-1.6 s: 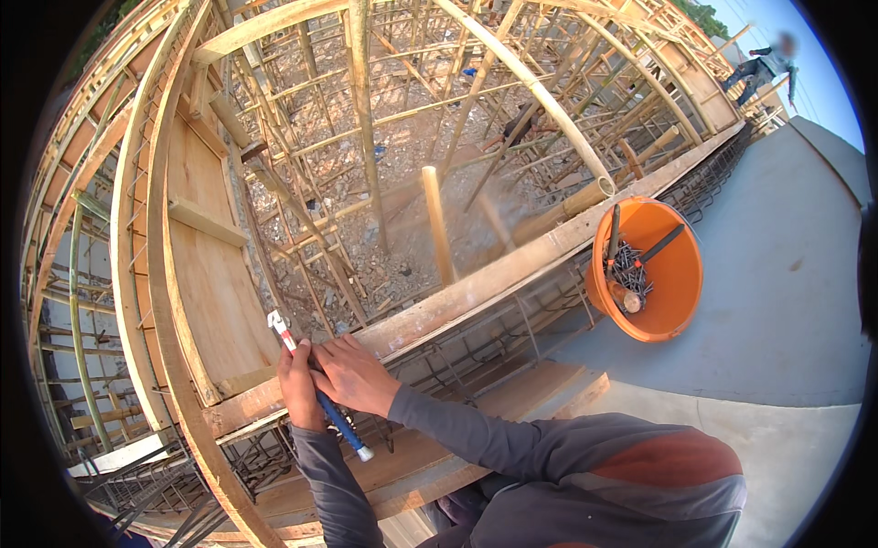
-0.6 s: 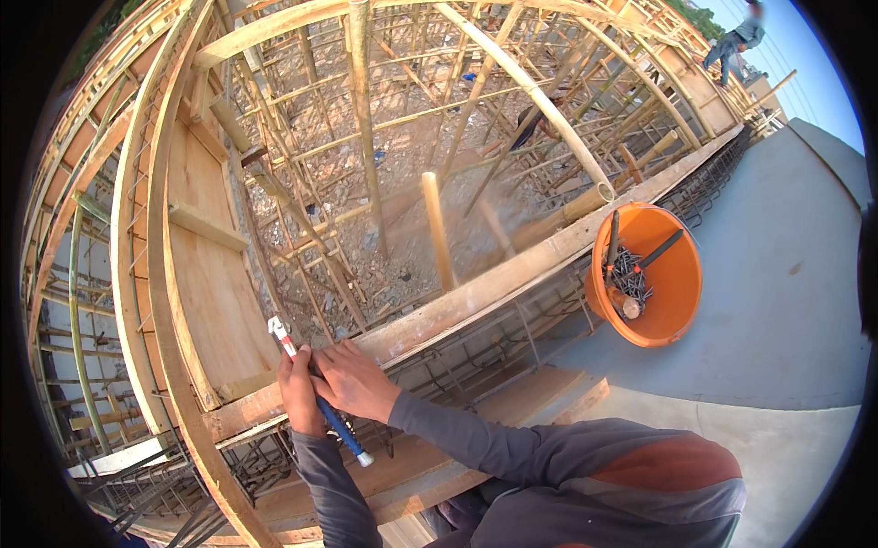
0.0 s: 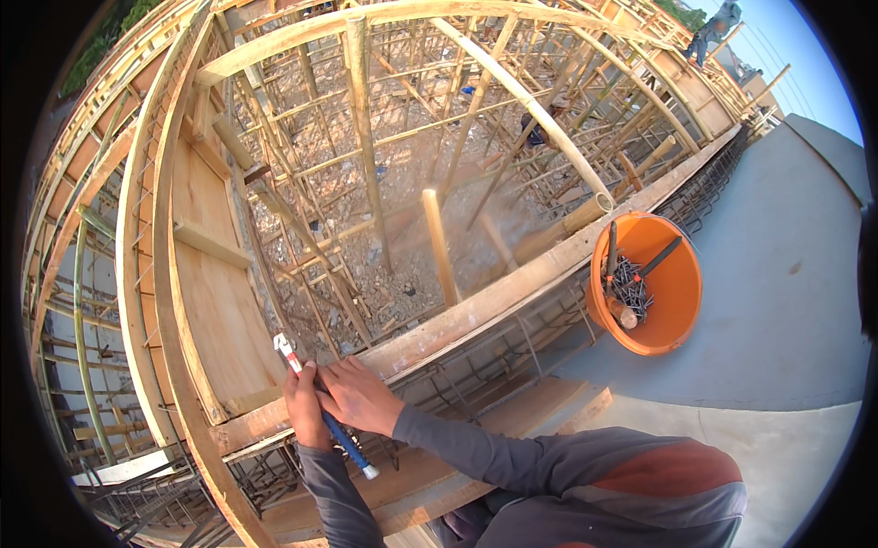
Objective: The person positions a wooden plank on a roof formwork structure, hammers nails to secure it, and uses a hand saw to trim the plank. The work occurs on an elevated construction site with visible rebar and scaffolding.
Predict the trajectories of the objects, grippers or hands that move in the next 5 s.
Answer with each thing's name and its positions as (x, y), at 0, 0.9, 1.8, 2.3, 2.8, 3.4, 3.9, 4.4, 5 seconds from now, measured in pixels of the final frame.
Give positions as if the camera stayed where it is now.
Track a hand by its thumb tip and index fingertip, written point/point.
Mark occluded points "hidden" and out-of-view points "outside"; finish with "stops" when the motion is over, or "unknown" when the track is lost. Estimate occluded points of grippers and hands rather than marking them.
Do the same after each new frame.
right hand: (319, 393)/(322, 377) (321, 391)/(326, 375) (324, 384)/(338, 371) (322, 386)/(335, 372) (320, 387)/(334, 373) (321, 387)/(335, 373) (323, 386)/(336, 373) (329, 385)/(341, 369) (335, 384)/(340, 366)

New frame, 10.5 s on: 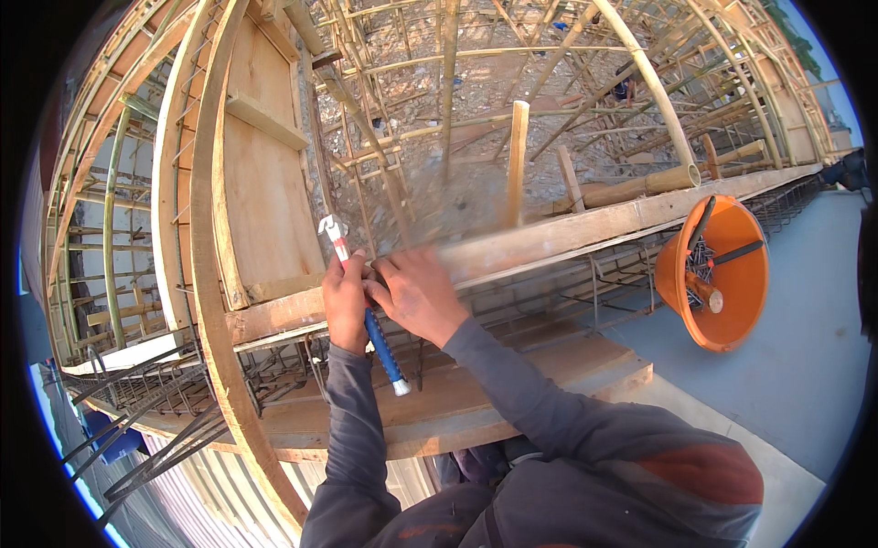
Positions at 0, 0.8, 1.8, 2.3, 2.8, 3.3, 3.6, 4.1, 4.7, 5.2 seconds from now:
claw hammer with blue handle: (362, 306) (359, 309) (349, 306) (344, 300) (365, 299) (414, 267) (418, 235) (416, 215) stops
left hand: (357, 251)/(361, 258) (353, 255)/(359, 257) (348, 277)/(350, 270) (342, 275)/(345, 269) (365, 259)/(368, 258) (397, 232)/(392, 235) (412, 213)/(403, 212) (399, 204)/(399, 200) (409, 203)/(408, 201) (424, 211)/(413, 201)
right hand: (368, 286)/(382, 273) (370, 287)/(380, 278) (364, 318)/(364, 278) (363, 317)/(363, 275) (382, 300)/(375, 263) (412, 261)/(405, 238) (420, 251)/(417, 224) (435, 234)/(428, 208) (439, 232)/(435, 207) (444, 232)/(439, 208)

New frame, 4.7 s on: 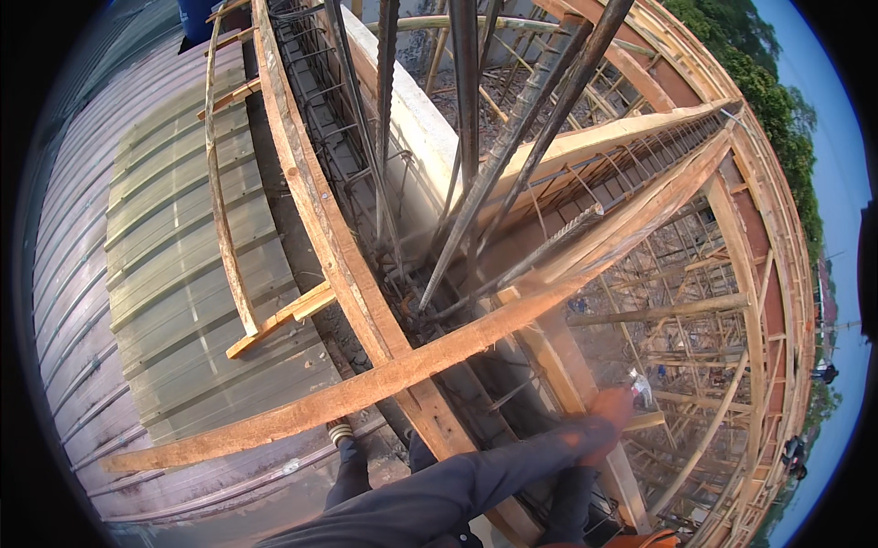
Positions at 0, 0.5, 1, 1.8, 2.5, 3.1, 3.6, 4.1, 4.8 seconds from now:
claw hammer with blue handle: (621, 403) (613, 402) (601, 393) (552, 393) (514, 465) (551, 409) (642, 528) (626, 544) outside
left hand: (631, 400)/(626, 395) (620, 406)/(618, 394) (611, 399)/(605, 390) (570, 404)/(558, 382) (536, 475)/(558, 463) (555, 431)/(571, 426) (629, 543)/(646, 543) outside outside
right hand: (592, 414)/(607, 404) (589, 415)/(602, 404) (576, 410)/(590, 401) (615, 403)/(621, 391) (550, 505)/(550, 493) (532, 517)/(530, 517) (525, 510)/(523, 509) (522, 520)/(533, 516) (528, 515)/(526, 509)

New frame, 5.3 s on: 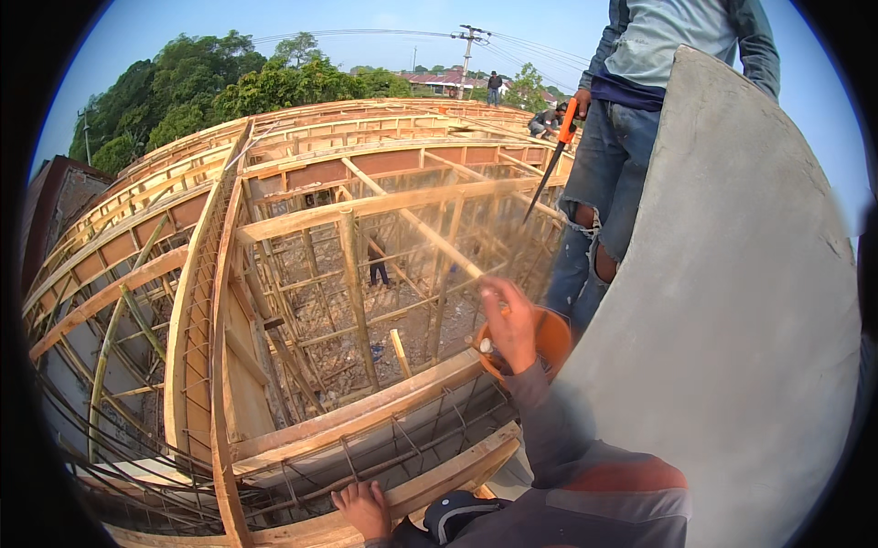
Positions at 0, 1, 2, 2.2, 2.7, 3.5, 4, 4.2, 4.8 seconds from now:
hand saw with orange handle: (553, 162) (501, 191) outside outside hidden outside outside outside outside
left hand: (375, 482)/(369, 485) (384, 478)/(381, 487) outside outside outside outside outside outside outside
right hand: (487, 293)/(486, 280) (549, 109)/(545, 109) outside outside outside outside outside outside outside

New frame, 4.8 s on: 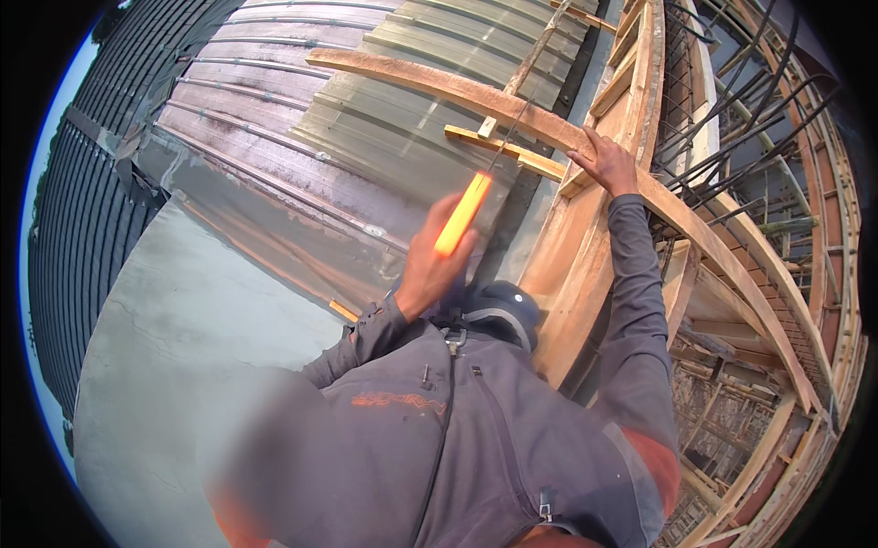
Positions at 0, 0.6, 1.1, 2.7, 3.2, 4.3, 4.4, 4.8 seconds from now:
hand saw with orange handle: (488, 171) (454, 159) (476, 168) (503, 173) (502, 172) (496, 176) (507, 165) (491, 177)
left hand: (467, 233)/(458, 196) (434, 217)/(428, 183) (450, 231)/(444, 192) (484, 233)/(477, 191) (478, 230)/(471, 188) (478, 218)/(473, 181) (485, 208)/(480, 174) (471, 205)/(470, 173)
right hand: (567, 154)/(584, 125) (527, 151)/(547, 120) (540, 147)/(559, 117) (550, 155)/(558, 122) (549, 150)/(551, 116) (551, 148)/(571, 127) (556, 142)/(577, 139) (585, 132)/(590, 158)

